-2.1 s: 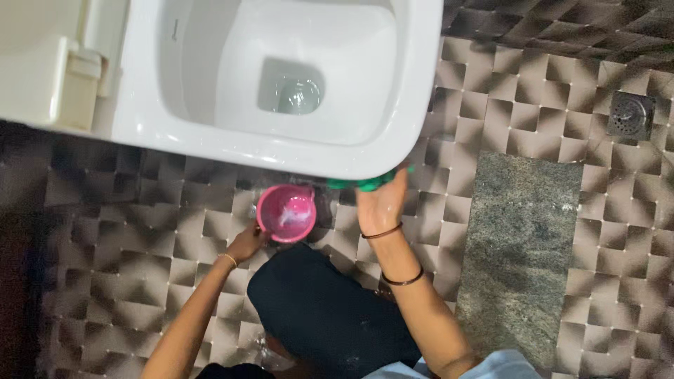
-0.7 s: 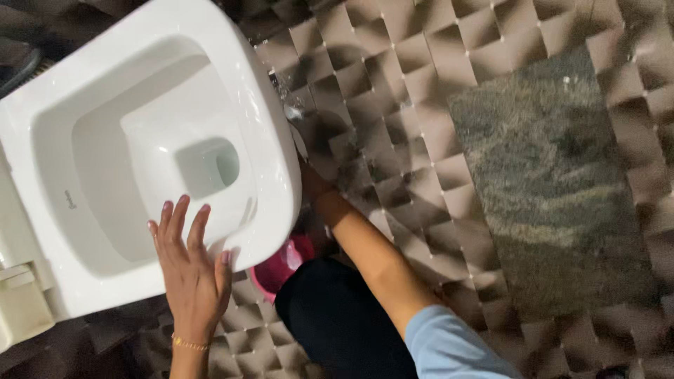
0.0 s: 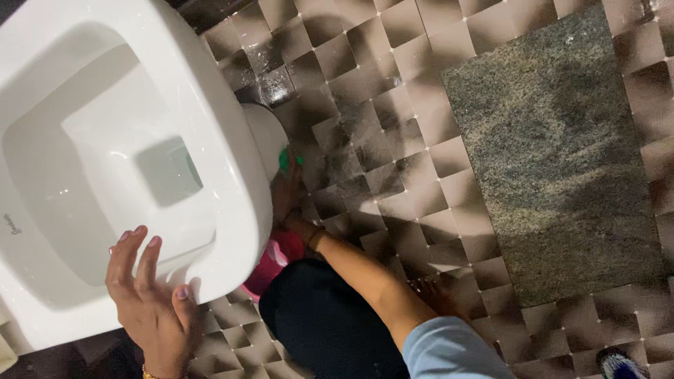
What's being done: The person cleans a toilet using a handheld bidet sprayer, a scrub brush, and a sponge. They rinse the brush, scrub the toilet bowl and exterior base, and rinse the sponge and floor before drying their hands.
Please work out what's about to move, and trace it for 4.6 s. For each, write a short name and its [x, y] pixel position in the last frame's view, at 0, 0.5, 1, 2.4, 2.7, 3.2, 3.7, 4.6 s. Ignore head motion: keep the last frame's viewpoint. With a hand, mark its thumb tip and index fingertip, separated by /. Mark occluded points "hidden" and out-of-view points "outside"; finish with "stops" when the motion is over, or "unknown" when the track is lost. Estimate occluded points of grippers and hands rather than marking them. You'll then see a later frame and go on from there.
green scrub pad: [286, 160] [216, 123] [71, 46] [372, 266] stops
white handheld bidet sprayer: hidden hidden hidden hidden outside [176, 371] [190, 346] [227, 346]
left hand: [181, 275]/[155, 236] [190, 274]/[170, 239] [193, 274]/[179, 231] [171, 284]/[102, 275] [189, 329]/[162, 319] [173, 339]/[179, 317] [163, 339]/[168, 317] [159, 335]/[164, 312]
right hand: [200, 85]/[178, 39] [121, 41]/outside [228, 38]/outside outside outside outside/[176, 359] [203, 363]/[199, 336] [239, 363]/[229, 335]

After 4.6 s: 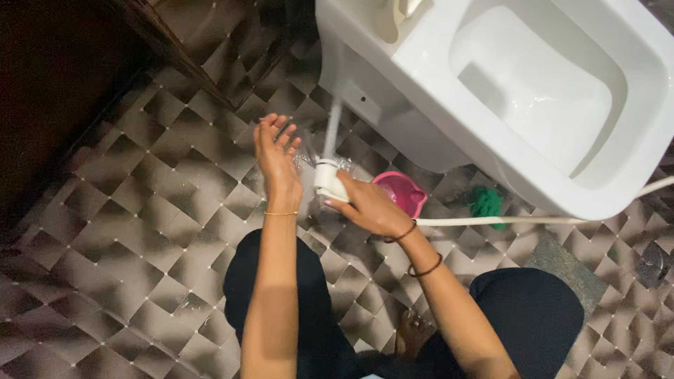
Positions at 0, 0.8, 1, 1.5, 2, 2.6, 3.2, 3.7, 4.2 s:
white handheld bidet sprayer: [332, 183] [424, 222] [394, 207] [455, 230] [475, 251] [492, 250] [597, 199] [612, 82] outside
left hand: [262, 124]/[272, 116] [244, 123]/[253, 118] [294, 117]/[301, 111] [362, 131]/[368, 126] [393, 159]/[398, 151] [391, 164]/[395, 153] [489, 154]/[500, 154] [531, 91]/[540, 81] [493, 107]/[509, 82]
right hand: [331, 203]/[338, 177] [412, 232]/[425, 217] [390, 225]/[399, 206] [441, 249]/[446, 224] [464, 271]/[460, 257] [476, 267]/[471, 249] [609, 203]/[575, 202] [636, 71]/[605, 79] outside

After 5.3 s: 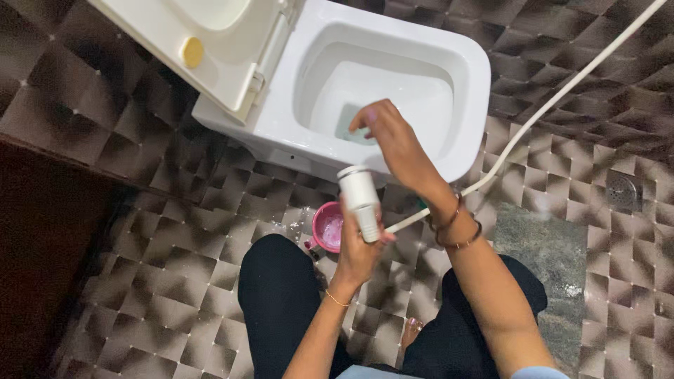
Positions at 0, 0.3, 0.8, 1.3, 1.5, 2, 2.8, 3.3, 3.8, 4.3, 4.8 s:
pink plastic mug: [333, 226] [333, 226] [333, 226] [333, 226] [333, 226] [333, 226] [333, 226] [354, 220] [349, 240] [331, 231] [338, 236]
white handheld bidet sprayer: [362, 200] [392, 190] [412, 182] [396, 179] [391, 176] [378, 242] [357, 255] [357, 249] [383, 244] [380, 249] [377, 250]
left hand: [390, 236]/[357, 187] [414, 230]/[380, 179] [417, 205]/[424, 204] [399, 199]/[406, 214] [394, 196]/[401, 210] [394, 271]/[397, 258] [363, 221]/[371, 218] [329, 242]/[322, 231] [333, 257]/[329, 249] [333, 262]/[337, 248] [326, 253]/[322, 246]
right hand: [368, 114]/[352, 129] [398, 136]/[347, 161] [362, 80]/[341, 82] [354, 103]/[340, 106] [356, 104]/[353, 122] [378, 258]/[378, 246] [345, 267]/[352, 262] [349, 256]/[357, 251] [372, 252]/[382, 254] [368, 254]/[378, 251] [366, 255]/[375, 255]

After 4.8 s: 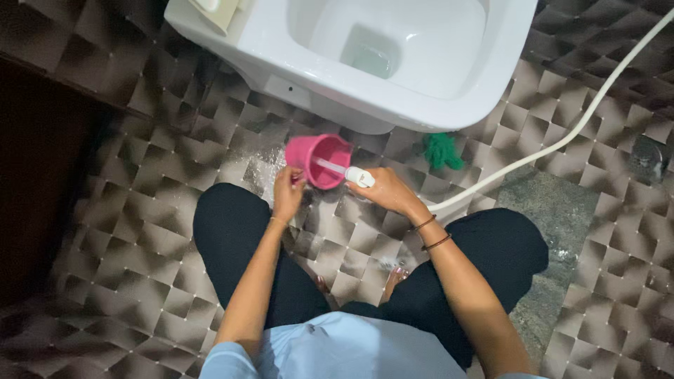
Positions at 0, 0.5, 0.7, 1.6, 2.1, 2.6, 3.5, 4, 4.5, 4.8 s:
green scrub pad: [442, 151] [442, 151] [442, 151] [442, 151] [442, 151] [442, 151] [442, 151] [424, 102] [410, 112] [402, 103]
pink plastic mug: [320, 160] [325, 160] [320, 166] [316, 174] [305, 192] [287, 140] [367, 82] stops
white handheld bidet sprayer: [360, 178] [355, 188] [364, 174] [365, 183] [375, 166] [428, 159] [505, 123] [461, 110] [461, 106] [434, 110]
left hand: [305, 180]/[302, 173] [308, 184]/[305, 178] [309, 187]/[307, 181] [304, 189]/[302, 183] [302, 187]/[295, 184] [259, 169]/[264, 171] [313, 174]/[293, 159] [395, 131]/[397, 123] [380, 114]/[390, 121] [370, 114]/[379, 121]
right hand: [349, 183]/[358, 183] [344, 194]/[357, 196] [351, 182]/[363, 184] [355, 189]/[362, 193] [360, 171]/[375, 186] [414, 153]/[417, 160] [486, 117]/[487, 137] [453, 109]/[453, 121] [451, 106]/[452, 118] [427, 114]/[433, 130]

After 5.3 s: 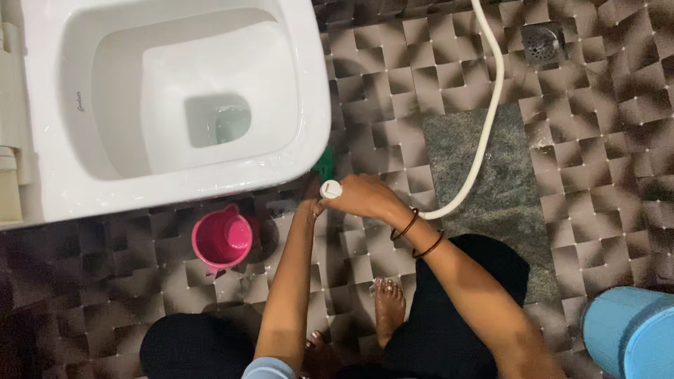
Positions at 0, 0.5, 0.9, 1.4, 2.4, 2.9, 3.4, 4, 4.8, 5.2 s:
green scrub pad: [324, 165] [317, 185] [307, 211] [300, 219] [306, 227] [306, 227] [308, 227] [318, 221] [325, 222] [328, 225]
white handheld bidet sprayer: [332, 189] [329, 184] [325, 188] [310, 216] [314, 214] [313, 226] [326, 230] [337, 205] [340, 206] [335, 216]
left hand: [322, 166]/[329, 167] [320, 188]/[329, 188] [308, 198]/[315, 199] [297, 197]/[311, 202] [298, 210]/[306, 209] [306, 213]/[311, 207] [293, 206]/[308, 208] [322, 213]/[320, 207] [311, 208]/[325, 204] [316, 205]/[328, 210]
right hand: [322, 200]/[341, 200] [321, 200]/[335, 199] [316, 204]/[323, 200] [304, 232]/[318, 227] [303, 232]/[320, 226] [304, 243]/[318, 237] [316, 249]/[335, 243] [323, 218]/[351, 223] [325, 220]/[349, 222] [324, 233]/[342, 228]

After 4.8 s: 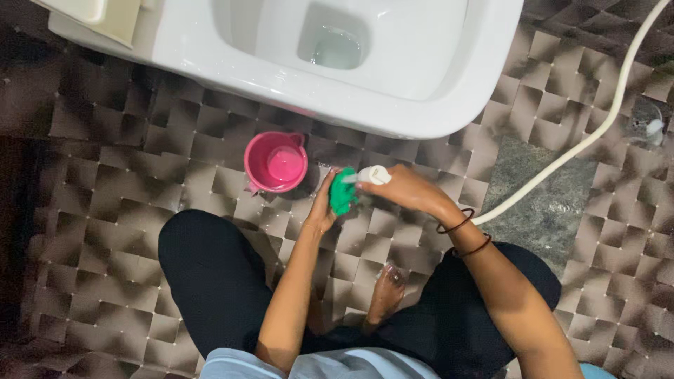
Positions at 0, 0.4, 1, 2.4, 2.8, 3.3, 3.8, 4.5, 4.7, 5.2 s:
green scrub pad: [342, 191] [340, 195] [285, 168] [260, 159] stops
left hand: [331, 172]/[345, 172] [334, 171]/[344, 179] [293, 178]/[273, 155] unknown

